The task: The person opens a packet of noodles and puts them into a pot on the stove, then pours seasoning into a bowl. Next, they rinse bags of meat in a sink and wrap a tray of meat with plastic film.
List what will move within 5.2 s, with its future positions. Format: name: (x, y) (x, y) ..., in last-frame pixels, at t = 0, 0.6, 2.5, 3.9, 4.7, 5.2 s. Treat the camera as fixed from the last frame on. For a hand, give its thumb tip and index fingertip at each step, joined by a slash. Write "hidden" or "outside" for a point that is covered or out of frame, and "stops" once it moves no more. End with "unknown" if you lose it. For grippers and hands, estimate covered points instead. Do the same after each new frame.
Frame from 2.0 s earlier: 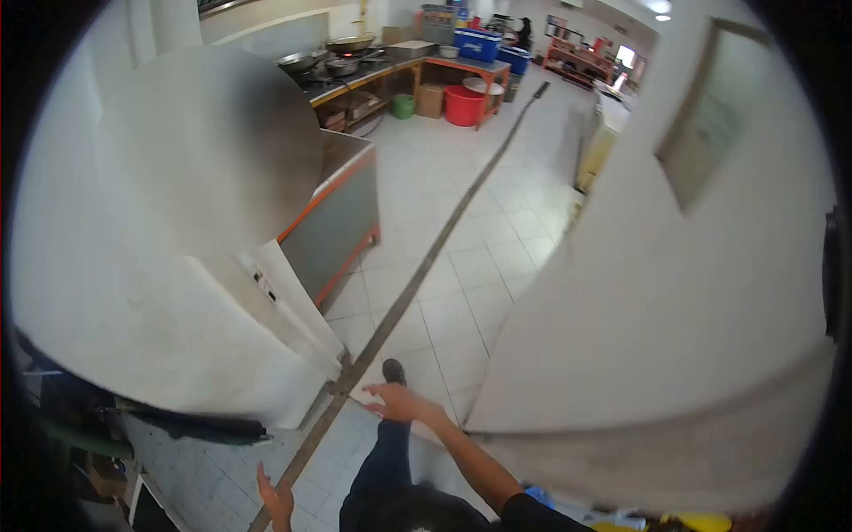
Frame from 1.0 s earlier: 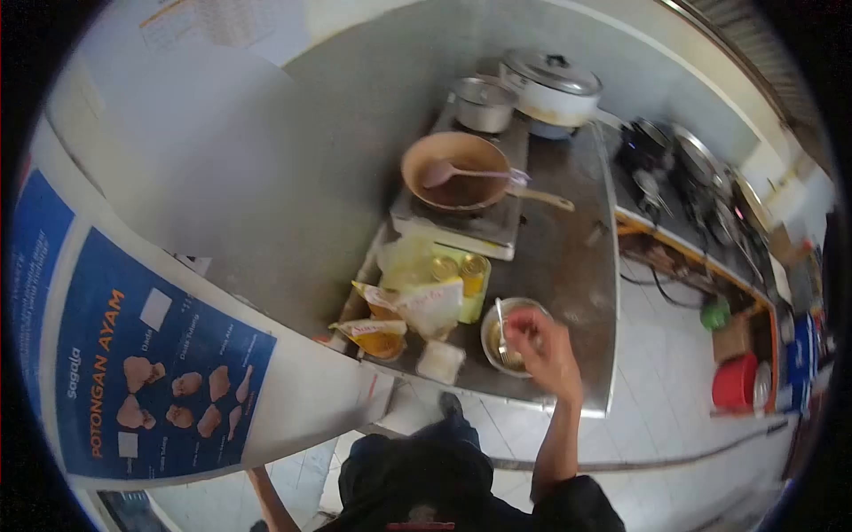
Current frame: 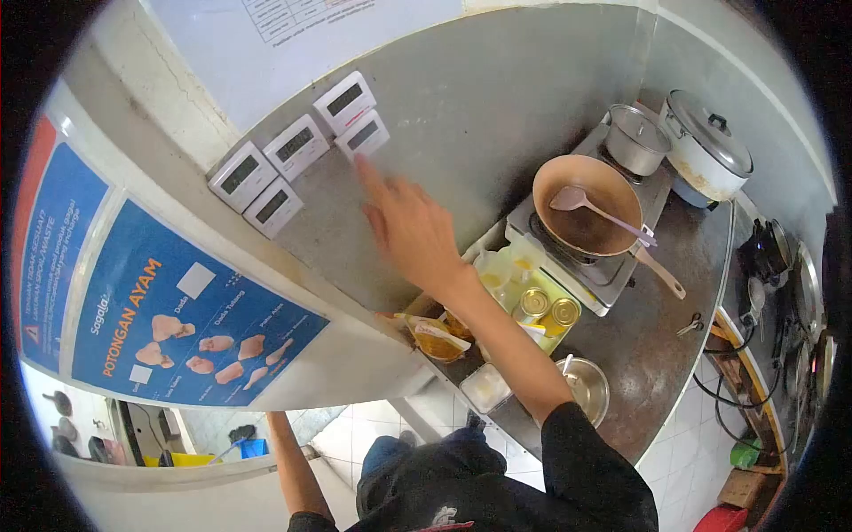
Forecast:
right hand: (372, 213)/(366, 158) (382, 250)/(379, 200) unknown

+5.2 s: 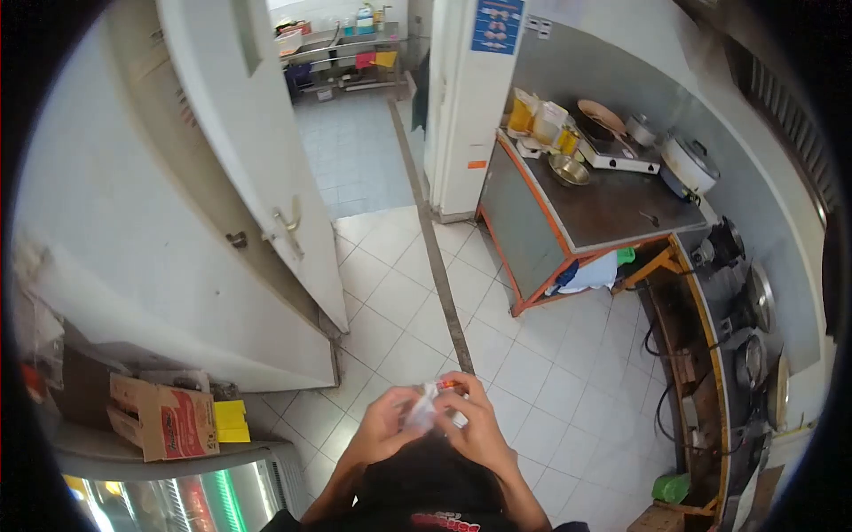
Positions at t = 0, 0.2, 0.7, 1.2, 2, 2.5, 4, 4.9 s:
white instant noodle packet: (429, 408) (501, 384) (607, 296) (679, 291) (713, 282) (709, 255) (677, 192) (659, 173)
left hand: (419, 423)/(417, 399) (494, 380)/(491, 378) (609, 290)/(604, 294) (675, 289)/(677, 288) (709, 278)/(712, 277) (712, 256)/(711, 262) (678, 192)/(675, 182) (651, 167)/(653, 170)
right hand: (433, 418)/(437, 409) (512, 388)/(513, 381) (612, 303)/(614, 300) (684, 291)/(684, 289) (718, 282)/(713, 284) (717, 260)/(710, 259) (679, 195)/(680, 196) (665, 174)/(664, 174)

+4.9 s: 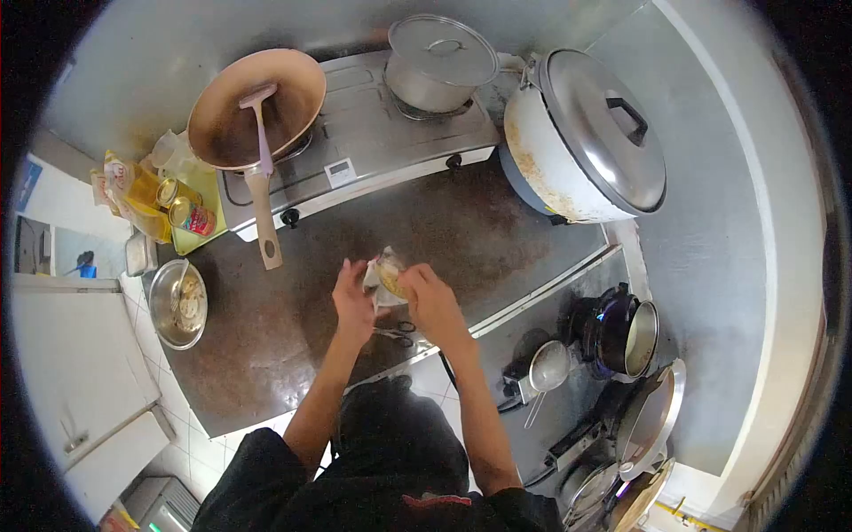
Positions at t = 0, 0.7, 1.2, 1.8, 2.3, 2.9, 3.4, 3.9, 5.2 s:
white instant noodle packet: (383, 282) (347, 317) (313, 317) (294, 335) (299, 347) (325, 359) (638, 328) (650, 295) (334, 311)
yellow dried noodle block: (390, 275) hidden hidden hidden (266, 357) hidden hidden (693, 356) hidden
left hand: (359, 262)/(371, 267) (336, 294)/(339, 297) (300, 303)/(300, 304) (272, 311)/(277, 317) (266, 322)/(282, 325) (290, 329)/(328, 322) (648, 307)/(647, 304) (656, 283)/(656, 282) (286, 301)/(286, 293)
right hand: (408, 285)/(407, 280) (361, 336)/(358, 311) (315, 341)/(325, 313) (297, 352)/(301, 332) (305, 351)/(306, 341) (345, 379)/(351, 356) (661, 368)/(662, 355) (684, 349)/(679, 351) (501, 385)/(489, 377)

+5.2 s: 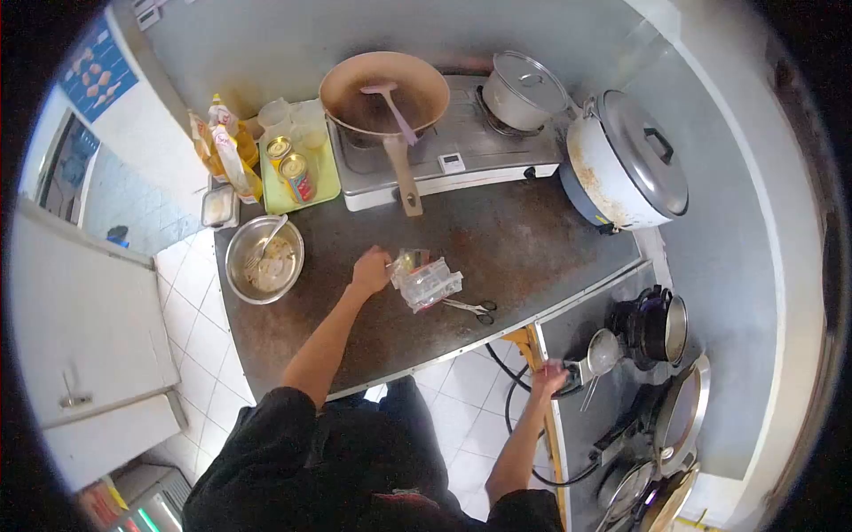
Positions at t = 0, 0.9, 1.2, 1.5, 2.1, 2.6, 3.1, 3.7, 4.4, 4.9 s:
silver seasoning sachet: (397, 270) (406, 341) (402, 394) (467, 316) (343, 329) (316, 312) (308, 302) (311, 296) (324, 286) (313, 282)
black-handled scissors: (474, 309) (474, 309) (474, 309) (474, 309) (469, 308) (383, 356) (352, 352) (402, 332) stops
steel mixing bowl: (265, 259) (266, 259) (299, 273) (328, 285) stops
metal fork: (270, 239) (273, 238) (307, 251) (338, 262) stops
left hand: (387, 267)/(387, 261) (263, 295)/(262, 295) (292, 313)/(288, 307) (310, 332)/(292, 327) (344, 331)/(343, 322) (325, 324)/(313, 313) (312, 315)/(304, 305) (310, 307)/(308, 296) (310, 296)/(308, 290) (316, 292)/(319, 288)
right hand: (562, 368)/(551, 361) (418, 332)/(421, 329) (419, 358)/(416, 356) (444, 329)/(444, 327) (487, 325)/(487, 308) (383, 377)/(387, 353) (333, 358)/(343, 339) (383, 352)/(398, 336) (344, 264)/(347, 263) (474, 273)/(475, 271)

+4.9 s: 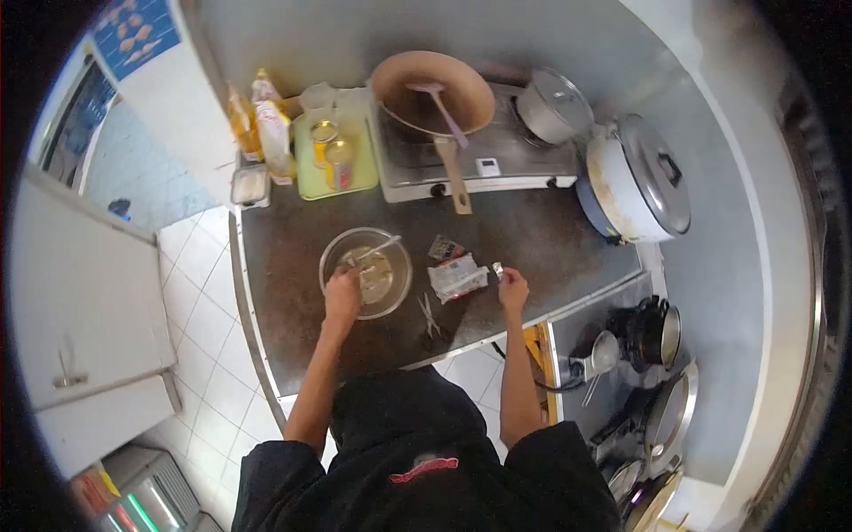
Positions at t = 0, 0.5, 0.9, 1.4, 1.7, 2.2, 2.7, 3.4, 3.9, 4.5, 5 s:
white instant noodle packet: (458, 278) (452, 279) (444, 279) (446, 280) (446, 280) (446, 280) (447, 278) (435, 296) (445, 286) stops
silver seasoning sachet: (351, 269) (360, 269) (359, 272) (366, 268) (365, 268) (378, 279) (490, 273) hidden hidden hidden hidden
clear oil and sauce sachet: (446, 249) (446, 249) (446, 249) (446, 249) (446, 249) (446, 249) (446, 249) (446, 249) (456, 246) (482, 305) (431, 326)
left hand: (355, 278)/(357, 275) (361, 280)/(365, 274) (363, 284)/(364, 277) (368, 282)/(369, 277) (360, 283)/(362, 276) (367, 306)/(359, 286) (467, 286)/(475, 273) (457, 301)/(464, 290) (467, 289)/(472, 270) (480, 291)/(480, 288) (430, 315)/(432, 311)
right hand: (502, 271)/(502, 269) (483, 272)/(478, 269) (476, 274)/(470, 263) (384, 279)/(379, 269) (380, 276)/(377, 275) (382, 280)/(383, 277) (495, 273)/(494, 273) (473, 290)/(471, 286) (460, 254)/(463, 244) (497, 297)/(493, 293) (445, 319)/(445, 315)

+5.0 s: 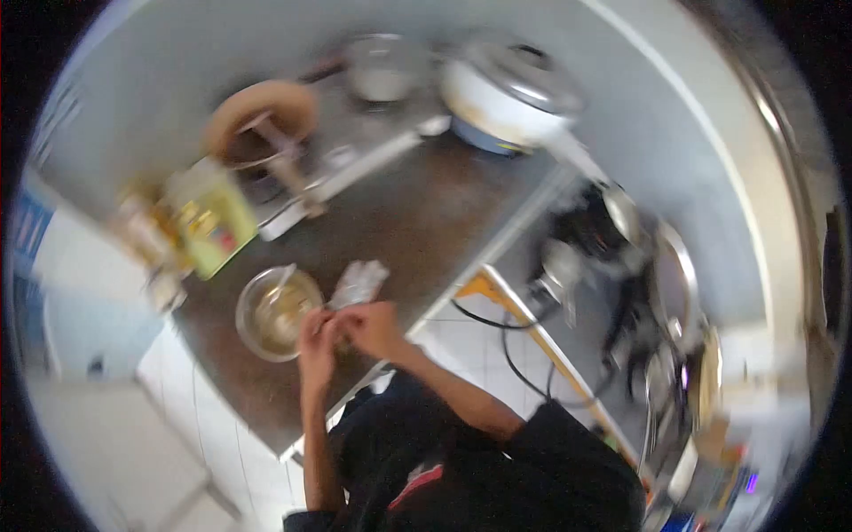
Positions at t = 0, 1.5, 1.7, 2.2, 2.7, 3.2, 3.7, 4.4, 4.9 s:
clear oil and sauce sachet: (338, 332) (306, 378) (305, 370) (313, 361) (308, 365) (312, 368) (317, 367) (338, 352) (379, 312)
black-handled scissors: hidden (363, 331) (359, 360) (357, 384) (357, 386) (356, 387) (353, 384) (369, 365) (405, 320)
left hand: (328, 324)/(330, 319) (308, 383)/(298, 369) (299, 378)/(295, 371) (304, 364)/(296, 345) (301, 367)/(292, 348) (302, 373)/(294, 347) (312, 376)/(302, 346) (330, 357)/(327, 335) (369, 314)/(375, 294)
right hand: (341, 320)/(342, 316) (377, 347)/(377, 329) (379, 366)/(368, 366) (357, 415)/(368, 375) (359, 414)/(367, 374) (363, 417)/(370, 380) (360, 416)/(367, 380) (372, 390)/(381, 359) (404, 341)/(420, 315)

